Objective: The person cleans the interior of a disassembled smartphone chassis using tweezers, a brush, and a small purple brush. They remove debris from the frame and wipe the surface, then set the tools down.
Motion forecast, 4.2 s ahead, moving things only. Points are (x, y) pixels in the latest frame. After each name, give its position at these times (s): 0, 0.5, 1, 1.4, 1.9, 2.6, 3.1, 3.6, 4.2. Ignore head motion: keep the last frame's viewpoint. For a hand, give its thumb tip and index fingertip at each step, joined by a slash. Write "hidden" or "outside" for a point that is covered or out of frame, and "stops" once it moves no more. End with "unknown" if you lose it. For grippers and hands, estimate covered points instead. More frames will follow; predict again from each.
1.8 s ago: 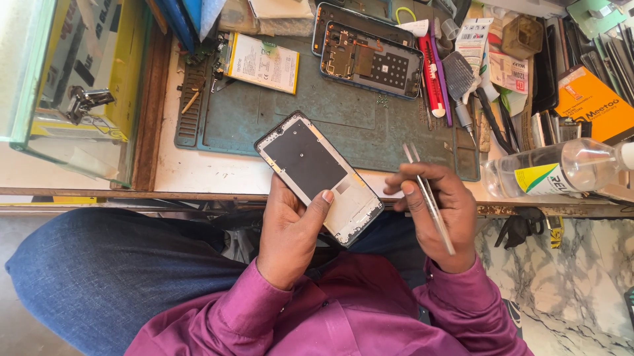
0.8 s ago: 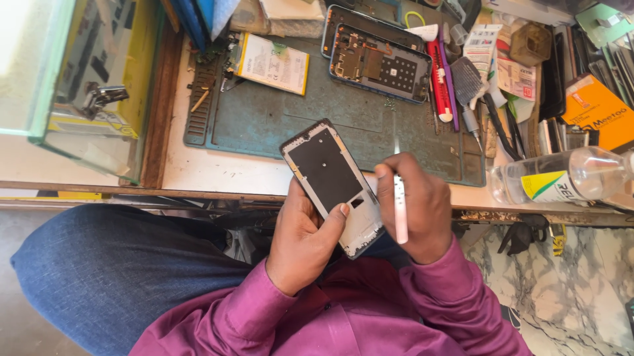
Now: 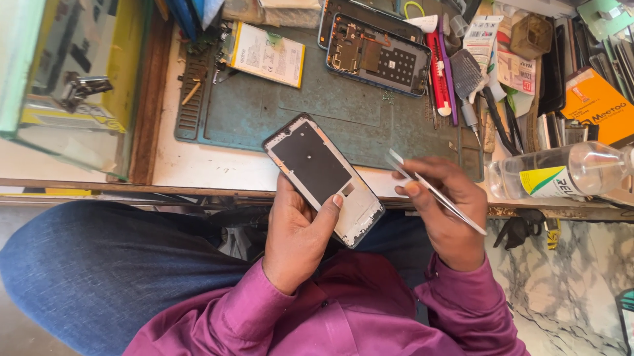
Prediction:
metal tweezers: (437, 194) (439, 226) (432, 227) (412, 209) (386, 176) (369, 130) (378, 141) (377, 132) (383, 140)
right hand: (408, 188)/(408, 168) (405, 213)/(402, 204) (396, 210)/(395, 199) (378, 192)/(379, 179) (354, 162)/(355, 147) (332, 117)/(330, 108) (344, 127)/(343, 118) (344, 126)/(344, 115) (346, 127)/(350, 119)

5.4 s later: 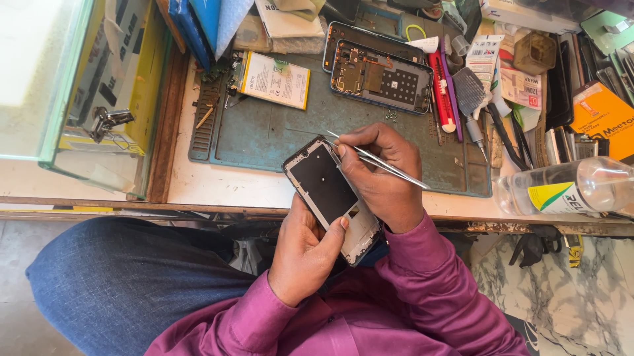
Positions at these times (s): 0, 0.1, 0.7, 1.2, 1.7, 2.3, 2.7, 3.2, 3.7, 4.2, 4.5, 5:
silver and black smartphone chassis: (332, 200) (332, 200) (332, 200) (333, 200) (334, 202) (326, 214) (324, 216) (325, 222) (330, 231) (323, 224) stops
metal tweezers: (379, 162) (375, 161) (377, 158) (379, 158) (388, 165) (406, 137) stops
black cleaning brush: (502, 136) (502, 136) (502, 136) (502, 136) (502, 136) (502, 136) (502, 136) (475, 133) (450, 130) (404, 169) (394, 166) (390, 166)
left hand: (343, 220)/(329, 179) (342, 221)/(330, 180) (343, 221)/(328, 180) (343, 222)/(328, 179) (342, 222)/(328, 178) (333, 215)/(327, 186) (333, 221)/(325, 179) (332, 225)/(326, 184) (321, 216)/(335, 187) (319, 212)/(290, 149) (319, 208)/(295, 147) (318, 203)/(291, 144)
right hand: (341, 149)/(344, 142) (340, 150)/(342, 142) (345, 149)/(347, 141) (346, 150)/(348, 139) (351, 150)/(355, 140) (478, 121)/(472, 113) (504, 132)/(506, 119) (511, 118)/(534, 87) (502, 161)/(510, 161) (427, 179)/(422, 165) (413, 177)/(410, 164) (411, 176)/(409, 161)

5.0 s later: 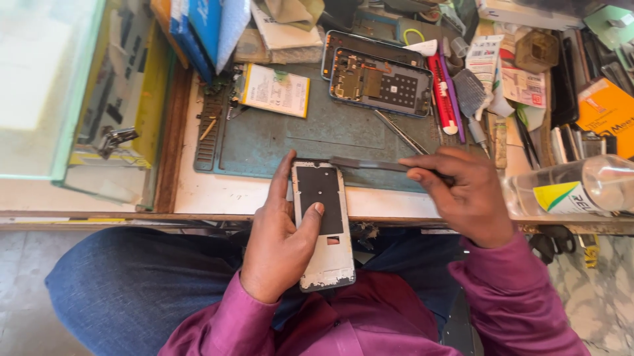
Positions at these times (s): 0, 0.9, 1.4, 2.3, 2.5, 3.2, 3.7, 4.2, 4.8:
silver and black smartphone chassis: (323, 225) (319, 220) (315, 216) (320, 188) (312, 179) (313, 177) (314, 178) (329, 141) (341, 120)
black cleaning brush: (388, 166) (389, 167) (380, 229) (402, 170) (386, 155) (371, 226) (383, 208) (416, 189) (400, 186)
left hand: (317, 206)/(288, 149) (317, 199)/(288, 142) (314, 201)/(285, 143) (323, 174)/(285, 115) (319, 166)/(286, 110) (319, 168)/(288, 112) (320, 166)/(287, 111) (340, 136)/(295, 54) (338, 125)/(322, 78)
right hand: (409, 175)/(406, 160) (409, 172)/(406, 163) (421, 216)/(384, 207) (412, 177)/(403, 159) (398, 165)/(378, 135) (394, 217)/(370, 212) (398, 221)/(364, 204) (417, 196)/(406, 172) (409, 190)/(397, 168)

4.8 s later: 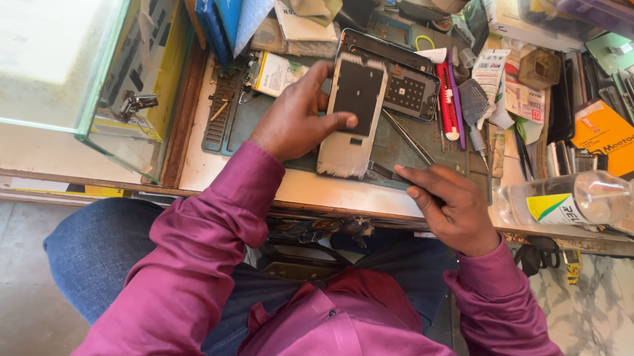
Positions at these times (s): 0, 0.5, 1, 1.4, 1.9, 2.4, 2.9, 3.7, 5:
silver and black smartphone chassis: (353, 117) (358, 113) (358, 117) (357, 114) (357, 112) (356, 112) (362, 108) (363, 153) (365, 156)
black cleaning brush: (406, 182) (395, 183) (382, 182) (367, 178) (385, 181) (391, 184) (423, 141) (438, 170) (429, 196)
left hand: (350, 121)/(338, 76) (359, 121)/(352, 78) (359, 124)/(345, 86) (359, 121)/(347, 82) (356, 119)/(345, 83) (360, 118)/(345, 83) (361, 131)/(346, 80) (348, 140)/(357, 124) (351, 144)/(358, 125)
right hand: (413, 189)/(404, 166) (418, 195)/(390, 172) (405, 188)/(369, 170) (386, 182)/(356, 170) (405, 187)/(373, 171) (407, 190)/(381, 171) (397, 160)/(399, 150) (436, 179)/(431, 154) (436, 202)/(422, 184)

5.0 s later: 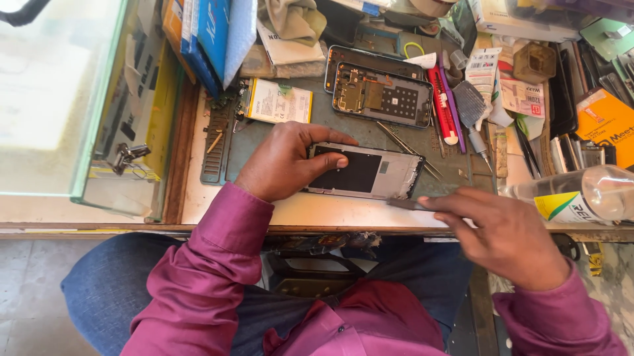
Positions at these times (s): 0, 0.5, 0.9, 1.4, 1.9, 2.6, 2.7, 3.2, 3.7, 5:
silver and black smartphone chassis: (360, 172) (363, 171) (366, 172) (365, 171) (363, 171) (361, 172) (361, 171) (364, 172) (362, 172) (395, 130)
black cleaning brush: (428, 208) (417, 202) (403, 199) (423, 201) (429, 203) (359, 197) (332, 193) (345, 196) (370, 198) (444, 169)
left hand: (344, 162)/(351, 142) (342, 162)/(351, 142) (348, 162)/(356, 142) (346, 161)/(353, 142) (345, 162)/(352, 142) (344, 161)/(352, 141) (342, 161)/(351, 141) (344, 163)/(352, 143) (342, 161)/(350, 141) (360, 122)/(359, 65)
right hand: (435, 213)/(419, 196) (422, 209)/(412, 195) (417, 200)/(390, 187) (441, 203)/(416, 190) (434, 208)/(419, 193) (382, 207)/(358, 190) (361, 203)/(346, 192) (373, 205)/(358, 196) (394, 205)/(382, 193) (422, 180)/(416, 178)

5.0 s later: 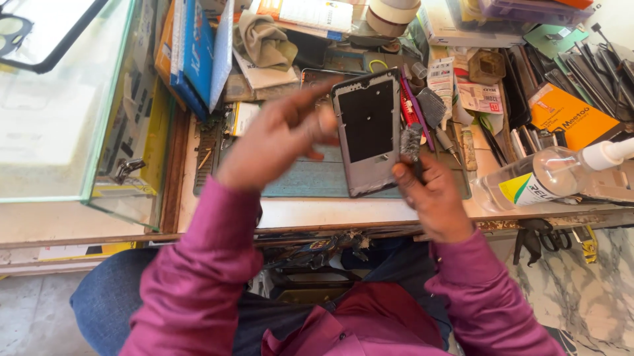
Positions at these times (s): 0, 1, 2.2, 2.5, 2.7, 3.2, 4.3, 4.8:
silver and black smartphone chassis: (369, 133) (356, 142) (351, 137) (348, 137) (348, 136) (348, 137) (345, 139) (347, 142)
black cleaning brush: (415, 161) (395, 191) (385, 188) (385, 188) (356, 191) (370, 190) (409, 185) (373, 194)
left hand: (332, 123)/(331, 82) (348, 149)/(347, 138) (348, 146)/(343, 137) (343, 145)/(336, 140) (346, 145)/(341, 135) (345, 143)/(338, 136) (345, 141)/(339, 138) (345, 150)/(337, 141)
right hand: (397, 172)/(394, 172) (397, 198)/(398, 185) (387, 193)/(396, 186) (378, 192)/(387, 183) (362, 197)/(373, 190) (372, 196)/(383, 189) (413, 191)/(420, 182) (373, 198)/(385, 190)

